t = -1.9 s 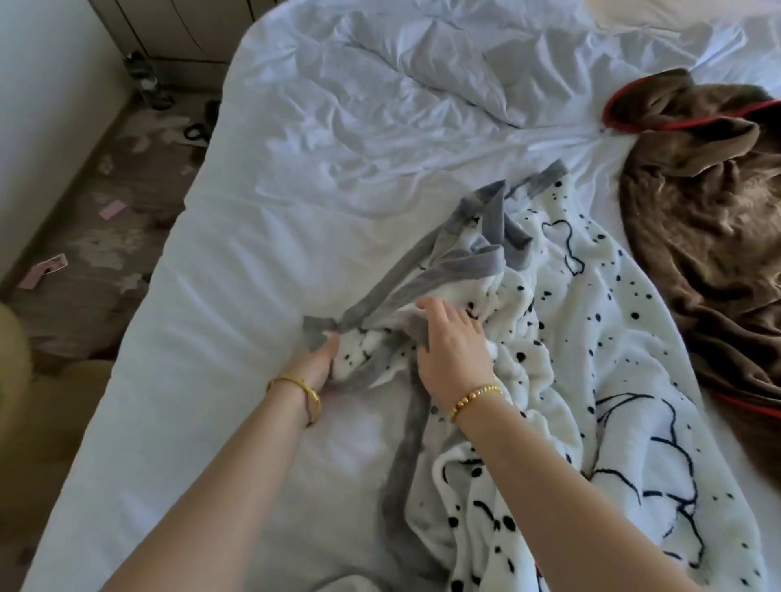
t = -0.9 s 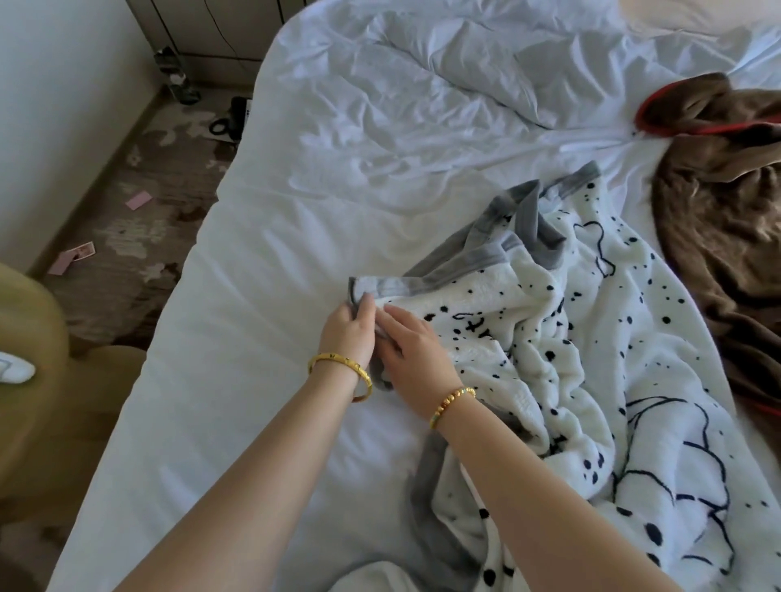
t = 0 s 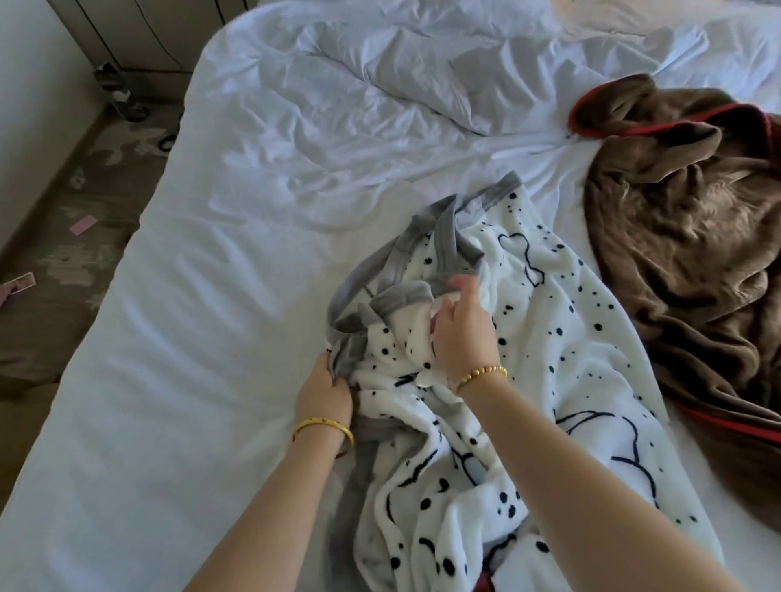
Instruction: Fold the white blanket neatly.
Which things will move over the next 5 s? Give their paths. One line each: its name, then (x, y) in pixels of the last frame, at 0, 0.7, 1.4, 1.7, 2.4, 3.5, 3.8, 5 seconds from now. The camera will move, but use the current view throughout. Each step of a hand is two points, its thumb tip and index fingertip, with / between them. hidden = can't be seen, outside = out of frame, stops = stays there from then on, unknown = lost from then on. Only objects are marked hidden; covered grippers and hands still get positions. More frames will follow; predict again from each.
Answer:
white spotted blanket with gray trim: (512, 391) (475, 425) (475, 466) (463, 467) (453, 493) (480, 403) (467, 377) (473, 442)
left hand: (332, 372)/(338, 351) (284, 326)/(289, 318) (291, 331)/(299, 346) (308, 331)/(314, 355) (305, 353)/(319, 368) (318, 369)/(309, 356) (326, 370)/(310, 355) (315, 385)/(310, 365)
right hand: (445, 296)/(437, 287) (495, 272)/(484, 272) (450, 346)/(438, 351) (385, 315)/(386, 344) (327, 346)/(315, 353) (504, 262)/(496, 272) (463, 233)/(489, 237) (495, 347)/(506, 340)

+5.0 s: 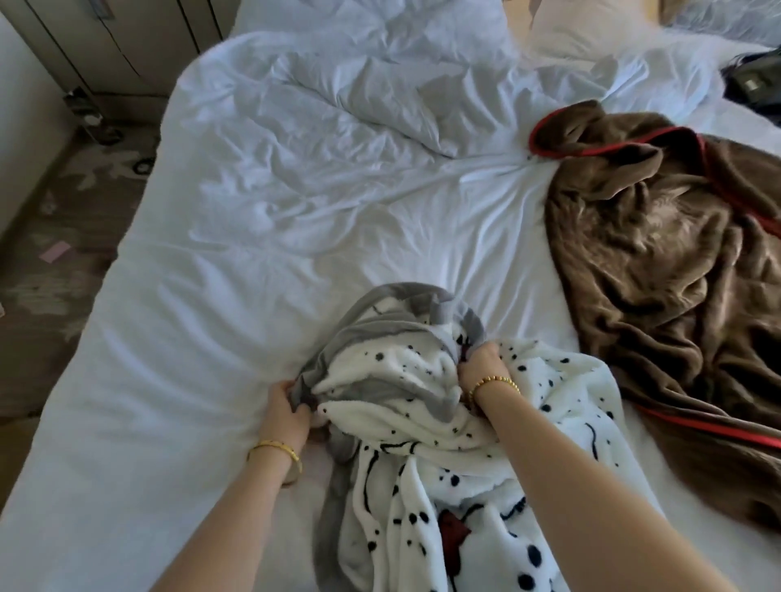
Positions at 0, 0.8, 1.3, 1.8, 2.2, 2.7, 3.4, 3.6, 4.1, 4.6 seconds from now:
white spotted blanket with gray trim: (451, 452) hidden hidden hidden hidden hidden outside outside outside outside

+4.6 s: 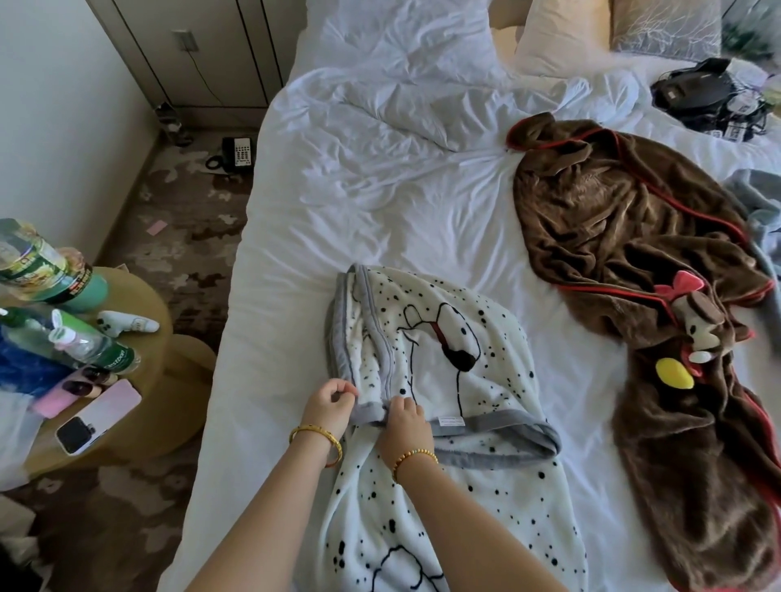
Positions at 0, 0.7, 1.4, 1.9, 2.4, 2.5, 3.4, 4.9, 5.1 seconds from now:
white spotted blanket with gray trim: (445, 439) (450, 433) (461, 426) (459, 426) (471, 433) (421, 457) (444, 420) (469, 396) (468, 386)
left hand: (343, 397)/(357, 397) (367, 361)/(348, 349) (357, 354)/(349, 347) (364, 352)/(359, 339) (370, 328)/(368, 325) (367, 316)/(373, 311) (400, 221)/(402, 223) (324, 257)/(319, 274) (299, 276)/(290, 275)
right hand: (392, 428)/(390, 405) (380, 367)/(364, 360) (387, 372)/(377, 355) (386, 367)/(378, 352) (381, 361)/(381, 346) (373, 372)/(390, 358) (525, 385)/(510, 386) (615, 305)/(602, 297) (642, 255)/(624, 243)

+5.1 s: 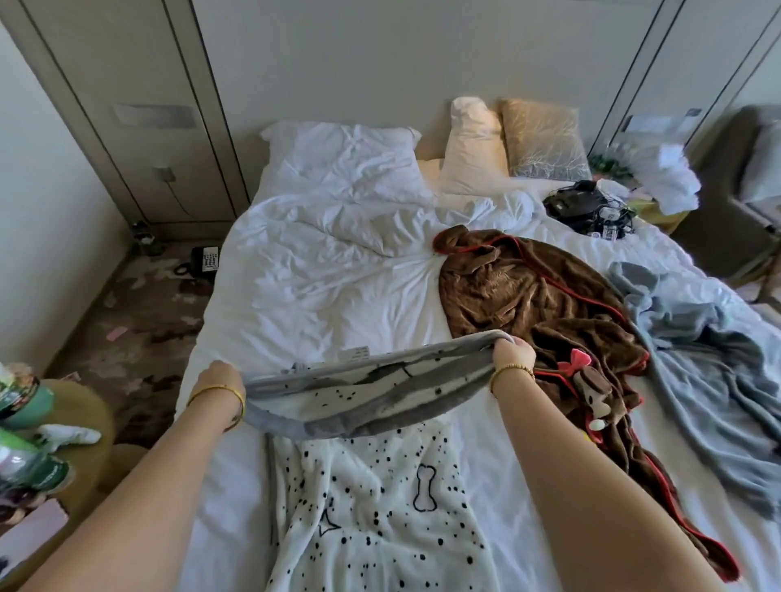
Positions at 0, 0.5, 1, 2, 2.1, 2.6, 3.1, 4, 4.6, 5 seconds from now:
white spotted blanket with gray trim: (372, 470) (366, 480) (376, 491) (375, 499) (378, 498) (380, 493) (378, 474) (381, 476) (378, 486) (380, 498)
left hand: (225, 383)/(220, 381) (190, 357)/(192, 372) (242, 361)/(241, 361) (236, 375)/(231, 370) (244, 372)/(240, 366) (286, 339)/(287, 335) (303, 304)/(305, 297) (243, 343)/(238, 335) (227, 362)/(222, 354) (280, 322)/(285, 319)
right hand: (501, 347)/(491, 337) (508, 371)/(503, 366) (505, 407)/(506, 411) (496, 403)/(489, 421) (501, 407)/(492, 423) (493, 419)/(501, 428) (439, 453)/(437, 441) (479, 386)/(477, 402) (525, 394)/(527, 410) (467, 447)/(463, 452)

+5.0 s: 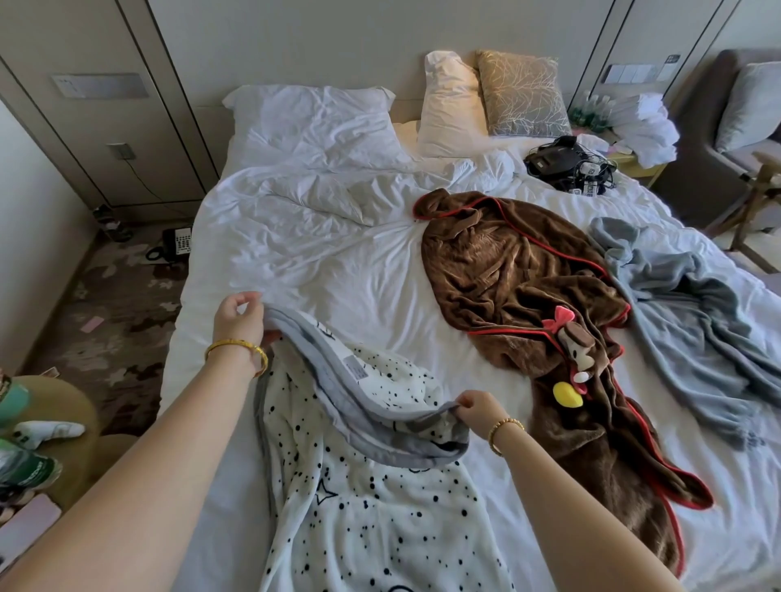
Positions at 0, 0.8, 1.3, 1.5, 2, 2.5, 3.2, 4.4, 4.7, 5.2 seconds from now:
white spotted blanket with gray trim: (372, 464) (362, 458) (357, 464) (351, 466) (345, 454) (367, 454) (336, 279) (353, 324) (361, 378) (347, 312)
left hand: (255, 297)/(259, 293) (211, 286)/(213, 282) (215, 291)/(220, 288) (211, 290)/(216, 286) (194, 274)/(200, 268) (210, 294)/(208, 291) (225, 169)/(225, 167) (276, 238)/(264, 223) (294, 395)/(308, 406) (297, 255)/(282, 249)
right hand: (457, 408)/(453, 413) (461, 379)/(456, 377) (414, 402)/(405, 405) (393, 424)/(393, 441) (428, 395)/(430, 398) (462, 409)/(455, 407) (394, 136)/(386, 129) (407, 228)/(398, 225) (421, 357)/(423, 363) (365, 245)/(378, 225)

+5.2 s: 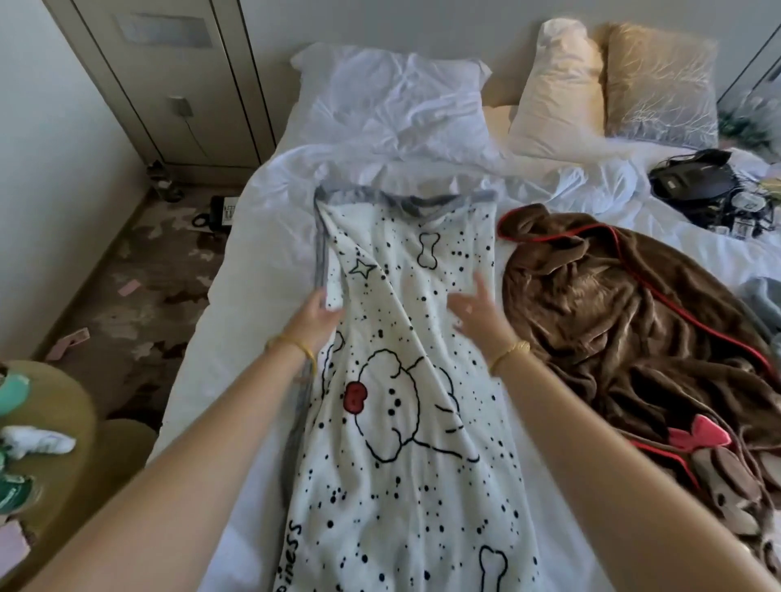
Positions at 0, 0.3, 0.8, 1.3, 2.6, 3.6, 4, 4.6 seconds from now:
white spotted blanket with gray trim: (405, 397) (407, 426) (414, 406) (405, 391) (398, 347) (396, 326) (399, 324) (399, 343)
left hand: (346, 303)/(328, 285) (310, 439)/(312, 435) (337, 382)/(337, 373) (306, 339)/(304, 346) (350, 277)/(352, 265) (363, 253)/(357, 222) (359, 246)/(357, 241) (359, 281)/(360, 274)
right hand: (447, 303)/(469, 271) (366, 471)/(357, 465) (334, 444)/(357, 417) (379, 407)/(375, 396) (429, 302)/(432, 284) (408, 255)/(427, 228) (418, 253)/(420, 245) (433, 295)/(435, 290)

